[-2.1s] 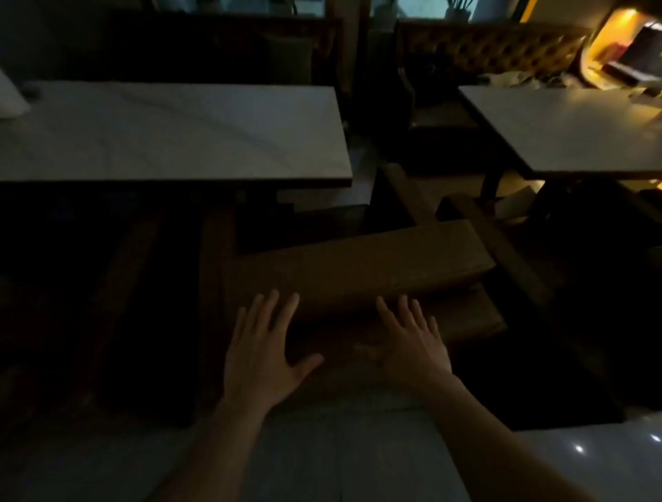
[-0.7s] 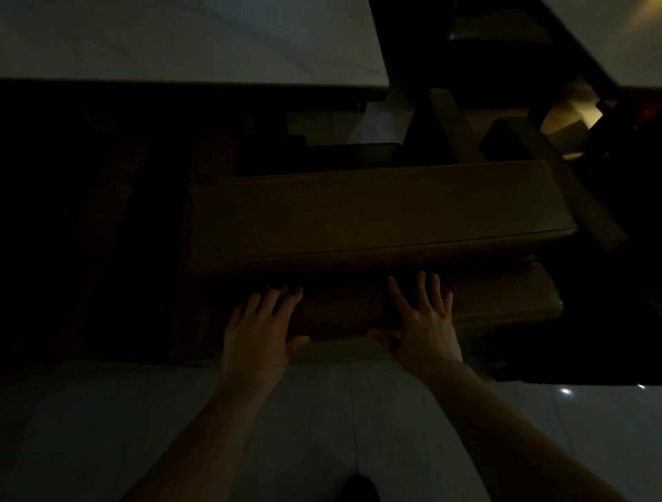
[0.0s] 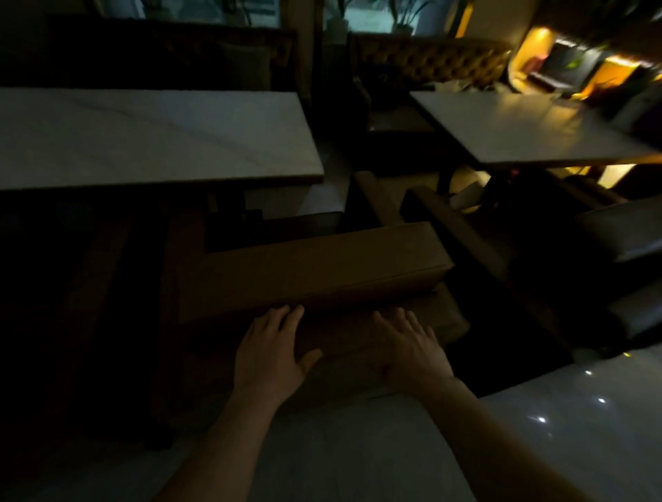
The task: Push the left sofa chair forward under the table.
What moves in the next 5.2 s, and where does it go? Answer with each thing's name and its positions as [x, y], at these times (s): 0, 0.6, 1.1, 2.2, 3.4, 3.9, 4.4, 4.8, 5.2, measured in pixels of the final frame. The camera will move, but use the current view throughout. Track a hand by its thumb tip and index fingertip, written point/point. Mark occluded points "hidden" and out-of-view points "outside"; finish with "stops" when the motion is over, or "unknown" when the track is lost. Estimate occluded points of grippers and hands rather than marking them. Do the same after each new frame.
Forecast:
brown leather sofa chair: [569, 254] [569, 254] [569, 254] [583, 244] [568, 238] [654, 229] stops
left hand: [323, 345]/[300, 300] [634, 351]/[592, 286] outside outside/[640, 276] [647, 301]/[615, 270] outside outside outside outside
right hand: [372, 362]/[378, 305] outside outside outside/[656, 267] [657, 296]/[638, 260] outside outside outside outside

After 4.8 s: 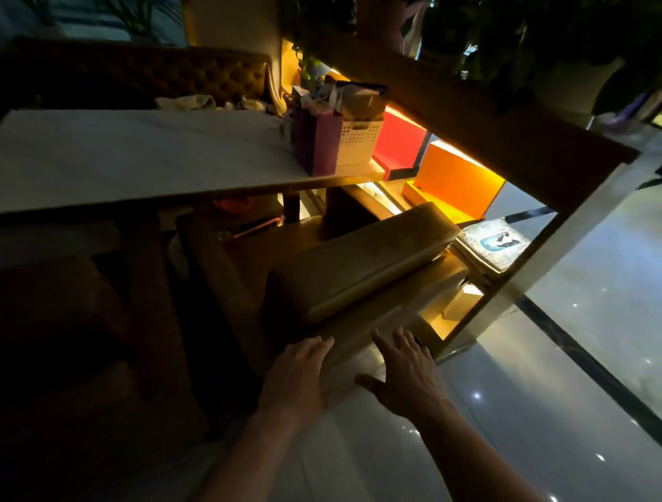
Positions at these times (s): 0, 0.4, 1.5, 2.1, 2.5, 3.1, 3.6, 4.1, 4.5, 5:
brown leather sofa chair: [346, 274] [346, 274] [347, 276] [342, 301] [337, 290] [328, 270] [326, 273] [326, 278] [316, 287] [335, 277]
left hand: [340, 384]/[333, 331] [384, 340]/[365, 304] [380, 329]/[357, 304] [356, 378]/[336, 344] [350, 356]/[331, 326] [338, 323]/[322, 295] [339, 334]/[322, 307] [338, 338]/[321, 309] [347, 335]/[323, 304] [358, 330]/[319, 300]
right hand: [354, 375]/[375, 323] [408, 330]/[416, 294] [421, 308]/[415, 275] [416, 346]/[416, 318] [407, 330]/[406, 295] [393, 304]/[391, 271] [396, 317]/[396, 284] [396, 317]/[395, 283] [399, 319]/[397, 281] [388, 312]/[380, 282]

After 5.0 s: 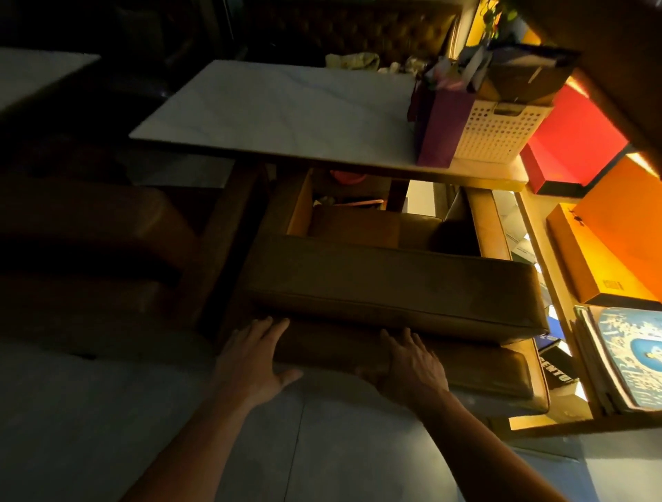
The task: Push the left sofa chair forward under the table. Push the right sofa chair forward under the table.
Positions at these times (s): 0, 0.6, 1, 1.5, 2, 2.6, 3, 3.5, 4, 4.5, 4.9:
brown leather sofa chair: [98, 238] [98, 238] [98, 238] [98, 238] [90, 228] [70, 231] [66, 235] [80, 217] [80, 216] [80, 222] [90, 226]
left hand: [304, 367]/[286, 312] [76, 359]/[69, 300] outside outside outside outside outside outside outside outside outside
right hand: [355, 368]/[382, 325] [137, 357]/[190, 302] [56, 348]/[92, 297] [36, 302]/[66, 263] [57, 304]/[91, 266] [12, 314]/[60, 282] [10, 315]/[57, 283] [30, 295]/[72, 266] [28, 296]/[70, 266] [18, 302]/[62, 272] [20, 302]/[63, 272]

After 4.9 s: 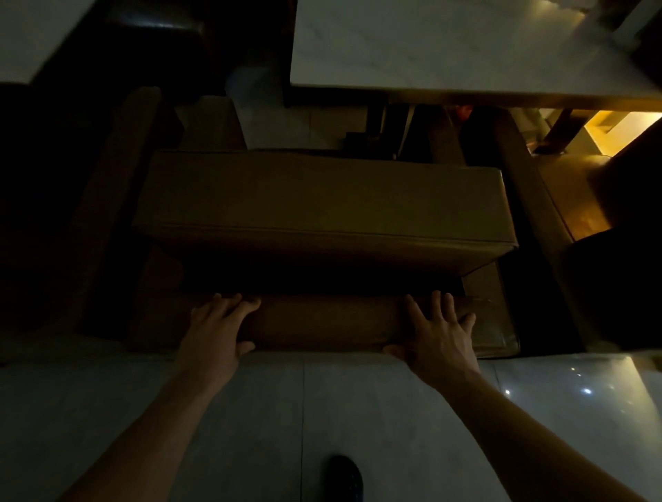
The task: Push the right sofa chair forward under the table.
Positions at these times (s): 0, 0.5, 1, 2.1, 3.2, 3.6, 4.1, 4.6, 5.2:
brown leather sofa chair: [57, 228] [57, 228] [57, 228] [57, 228] outside outside outside outside outside
brown leather sofa chair: [326, 219] outside stops
left hand: [251, 345]/[254, 300] [260, 354]/[242, 302] outside outside outside outside outside outside outside
right hand: [384, 343]/[410, 290] [369, 335]/[396, 281] [104, 355]/[155, 274] outside outside outside outside outside outside

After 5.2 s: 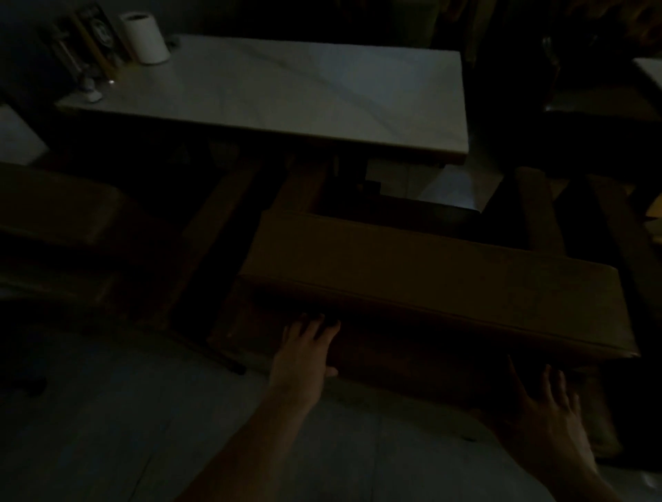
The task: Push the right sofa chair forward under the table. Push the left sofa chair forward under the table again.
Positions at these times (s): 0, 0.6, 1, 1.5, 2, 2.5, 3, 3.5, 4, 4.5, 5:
brown leather sofa chair: [429, 290] [433, 292] [424, 294] [422, 307] [420, 285] [421, 290] [409, 286] [389, 278] stops
left hand: [338, 363]/[339, 314] [332, 368]/[331, 320] [315, 386]/[312, 336] [309, 409]/[307, 353] [311, 360]/[310, 316] [312, 359]/[311, 313] [312, 360]/[312, 315] [329, 381]/[315, 325] [345, 418]/[330, 348] outside/[290, 388] outside
right hand: [478, 401]/[513, 348] [458, 401]/[498, 346] [438, 412]/[483, 354] unknown

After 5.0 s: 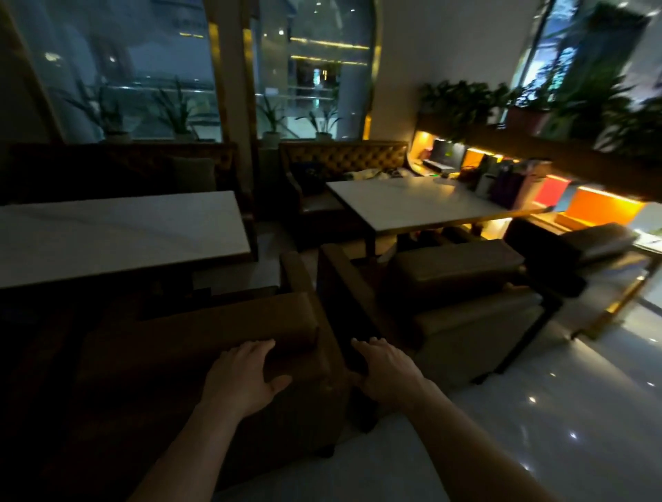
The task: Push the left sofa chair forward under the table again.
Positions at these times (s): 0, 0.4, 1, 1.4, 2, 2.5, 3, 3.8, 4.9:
left hand: [293, 374]/[276, 334] [461, 356]/[433, 317] [518, 309]/[496, 283] [486, 297]/[466, 280] [478, 307]/[453, 289] [472, 317]/[450, 298] [469, 321]/[449, 303] [459, 331]/[439, 308] [452, 324]/[433, 303]
right hand: [344, 376]/[352, 339] [507, 366]/[504, 334] [562, 318]/[564, 301] [522, 296]/[521, 286] [500, 304]/[486, 282] [498, 313]/[480, 289] [497, 318]/[479, 297] [488, 324]/[471, 302] [482, 320]/[466, 300]

